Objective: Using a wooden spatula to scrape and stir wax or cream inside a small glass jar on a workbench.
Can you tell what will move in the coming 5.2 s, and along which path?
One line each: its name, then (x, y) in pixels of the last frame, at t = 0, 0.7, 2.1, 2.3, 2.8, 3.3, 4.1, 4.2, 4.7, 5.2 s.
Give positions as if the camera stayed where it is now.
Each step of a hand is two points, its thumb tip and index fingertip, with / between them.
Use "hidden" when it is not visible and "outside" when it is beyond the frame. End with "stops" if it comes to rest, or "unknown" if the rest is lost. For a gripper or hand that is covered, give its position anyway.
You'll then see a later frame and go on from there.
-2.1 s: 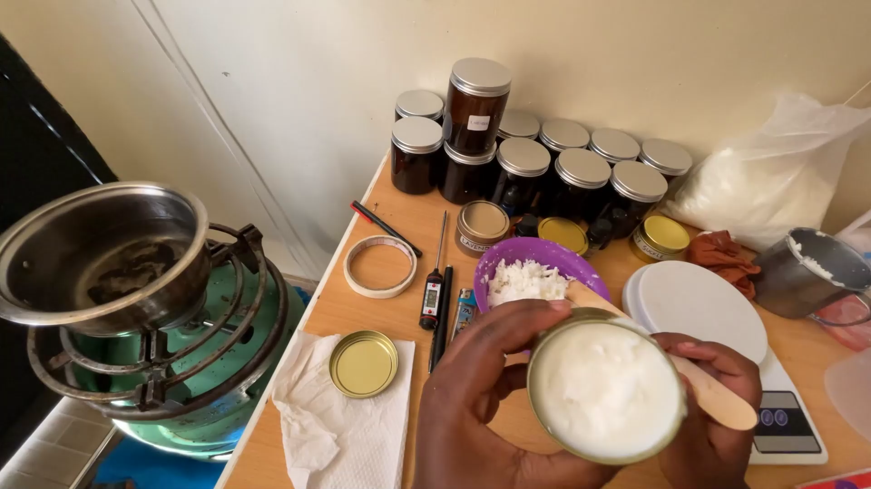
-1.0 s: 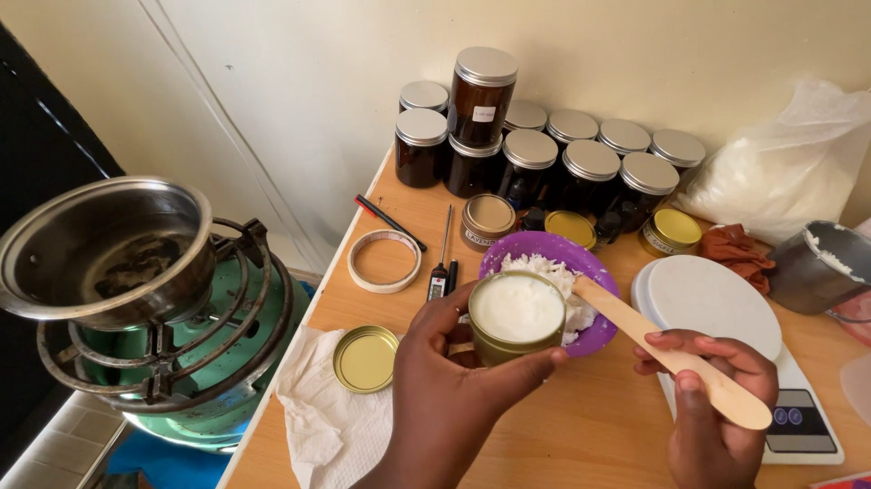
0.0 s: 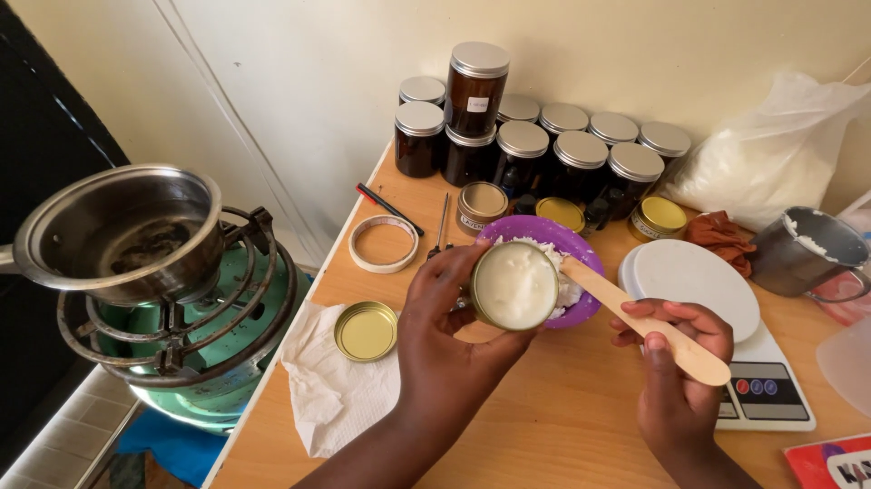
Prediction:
open gold tin of white wax: (514, 287) (550, 322) (567, 394) (559, 395) (561, 396) (560, 392) (560, 383) stops
flat wooden spatula: (644, 319) (645, 321) (702, 287) (657, 285) (692, 288) (716, 300) (723, 338) (708, 337) (669, 337) (647, 340)
left hand: (535, 323)/(490, 244) (559, 358)/(530, 266) (575, 452)/(566, 376) (558, 446)/(560, 381) (573, 414)/(554, 347) (553, 461)/(559, 361) (559, 439)/(549, 357) stops
right hand: (659, 338)/(670, 315) (657, 337)/(670, 315) (796, 292)/(737, 284) (734, 292)/(697, 280) (767, 290)/(741, 280) (800, 291)/(786, 284) (783, 306)/(788, 296) (771, 305)/(769, 302) (729, 306)/(718, 301) (699, 310)/(693, 307)

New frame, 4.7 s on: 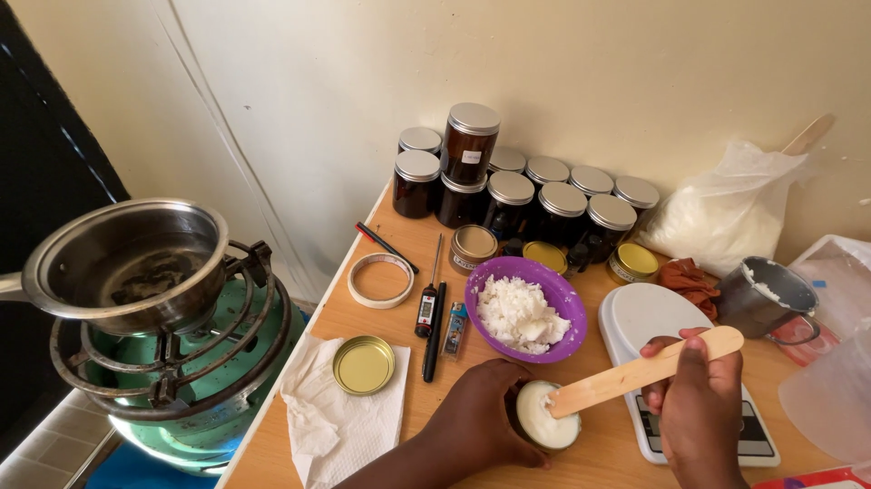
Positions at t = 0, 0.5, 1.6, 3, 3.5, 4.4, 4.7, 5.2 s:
flat wooden spatula: (645, 371) (626, 374) (711, 382) (695, 380) (694, 373) (640, 376) (626, 383) (697, 371)
right hand: (695, 343)/(686, 339) (671, 346)/(666, 343) (756, 362)/(765, 343) (747, 362)/(745, 341) (739, 341)/(739, 333) (679, 341)/(676, 339) (661, 351)/(658, 347) (746, 346)/(748, 334)

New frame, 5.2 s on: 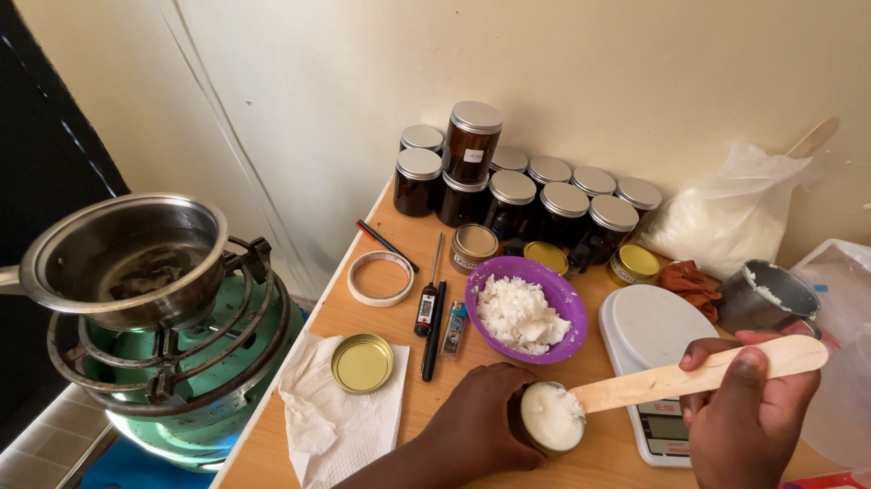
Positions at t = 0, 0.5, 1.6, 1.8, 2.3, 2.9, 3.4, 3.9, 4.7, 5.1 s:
flat wooden spatula: (698, 376) (662, 373) (673, 376) (707, 374) (714, 377) (701, 380) (702, 378) (708, 380) (693, 372) (656, 373)
left hand: (541, 465)/(543, 389) (540, 468)/(545, 394) (540, 466)/(543, 381) (536, 458)/(552, 382) (546, 465)/(555, 389) (548, 466)/(545, 381) (554, 448)/(545, 412) (545, 486)/(538, 376) (546, 473)/(549, 395) (546, 477)/(548, 397)
right hand: (748, 352)/(751, 340) (709, 345)/(705, 340) (719, 347)/(713, 340) (760, 351)/(760, 338) (766, 351)/(766, 338) (751, 351)/(748, 338) (752, 352)/(747, 337) (760, 350)/(754, 338) (739, 343)/(735, 337) (701, 344)/(691, 338)

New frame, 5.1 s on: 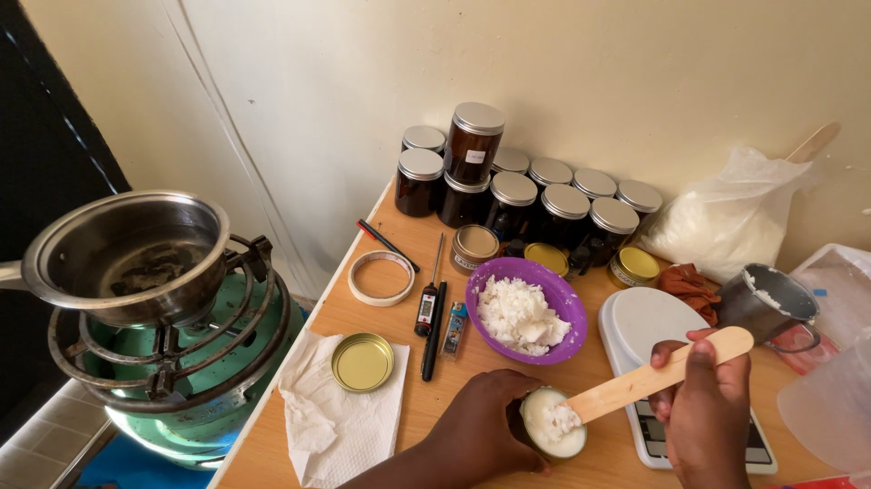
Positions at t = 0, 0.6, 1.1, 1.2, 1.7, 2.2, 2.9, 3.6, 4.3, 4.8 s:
flat wooden spatula: (657, 375) (670, 377) (698, 374) (693, 371) (651, 372) (623, 380) (701, 377) (698, 377) (652, 372) (648, 364)
left hand: (547, 477)/(549, 398) (547, 474)/(548, 396) (547, 475)/(550, 396) (546, 474)/(547, 394) (547, 476)/(547, 396) (548, 475)/(547, 398) (543, 470)/(546, 387) (541, 468)/(547, 395) (545, 467)/(549, 393) (545, 459)/(541, 384)
right hand: (702, 347)/(693, 340) (718, 347)/(710, 343) (741, 349)/(741, 344) (738, 344)/(733, 338) (694, 340)/(683, 334) (665, 346)/(653, 348) (755, 349)/(746, 341) (737, 346)/(737, 340) (684, 340)/(683, 333) (678, 337)/(670, 333)

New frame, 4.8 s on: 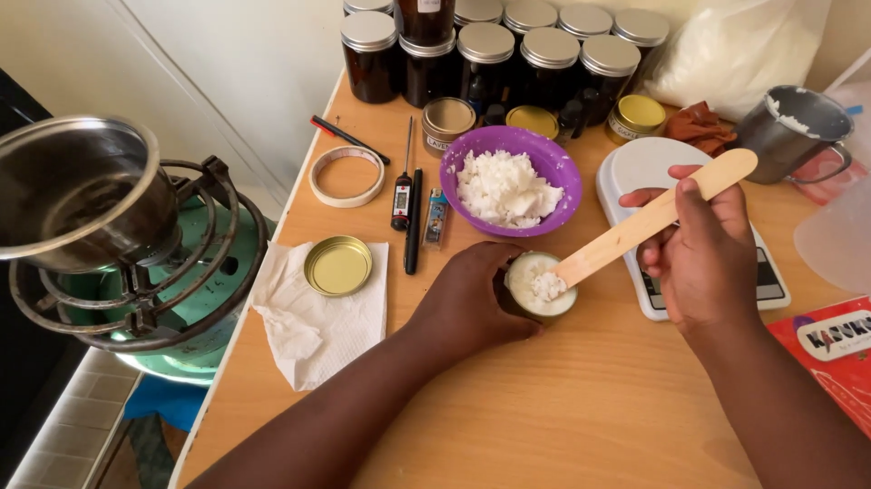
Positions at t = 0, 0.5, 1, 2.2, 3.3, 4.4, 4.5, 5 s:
flat wooden spatula: (652, 219) (655, 218) (706, 206) (690, 213) stops
right hand: (687, 180)/(677, 179) (684, 181)/(671, 181) (731, 175)/(724, 167) (720, 182)/(713, 176) (717, 184)/(706, 174) stops

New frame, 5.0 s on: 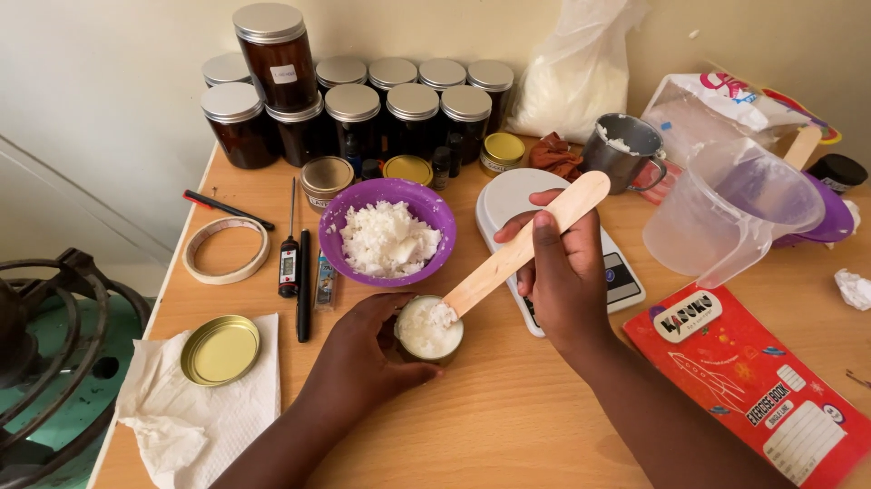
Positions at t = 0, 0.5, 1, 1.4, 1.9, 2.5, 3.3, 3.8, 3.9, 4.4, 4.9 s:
flat wooden spatula: (527, 244) (526, 245) (522, 249) (521, 252) (528, 245) (539, 239) (515, 257) (529, 242) (523, 249) (540, 241) (546, 239)
left hand: (439, 375)/(421, 299) (440, 376)/(424, 300) (454, 377)/(425, 302) (451, 376)/(432, 302) (456, 383)/(422, 296) (453, 374)/(430, 297) (452, 376)/(422, 294) stops
right hand: (544, 216)/(533, 209) (544, 216)/(533, 209) (539, 221)/(529, 212) (538, 222)/(529, 214) (547, 215)/(535, 207) (556, 208)/(549, 206) (535, 222)/(527, 225) (550, 221)/(538, 220) (541, 227)/(527, 227) (556, 215)/(548, 217) (568, 208)/(558, 211)

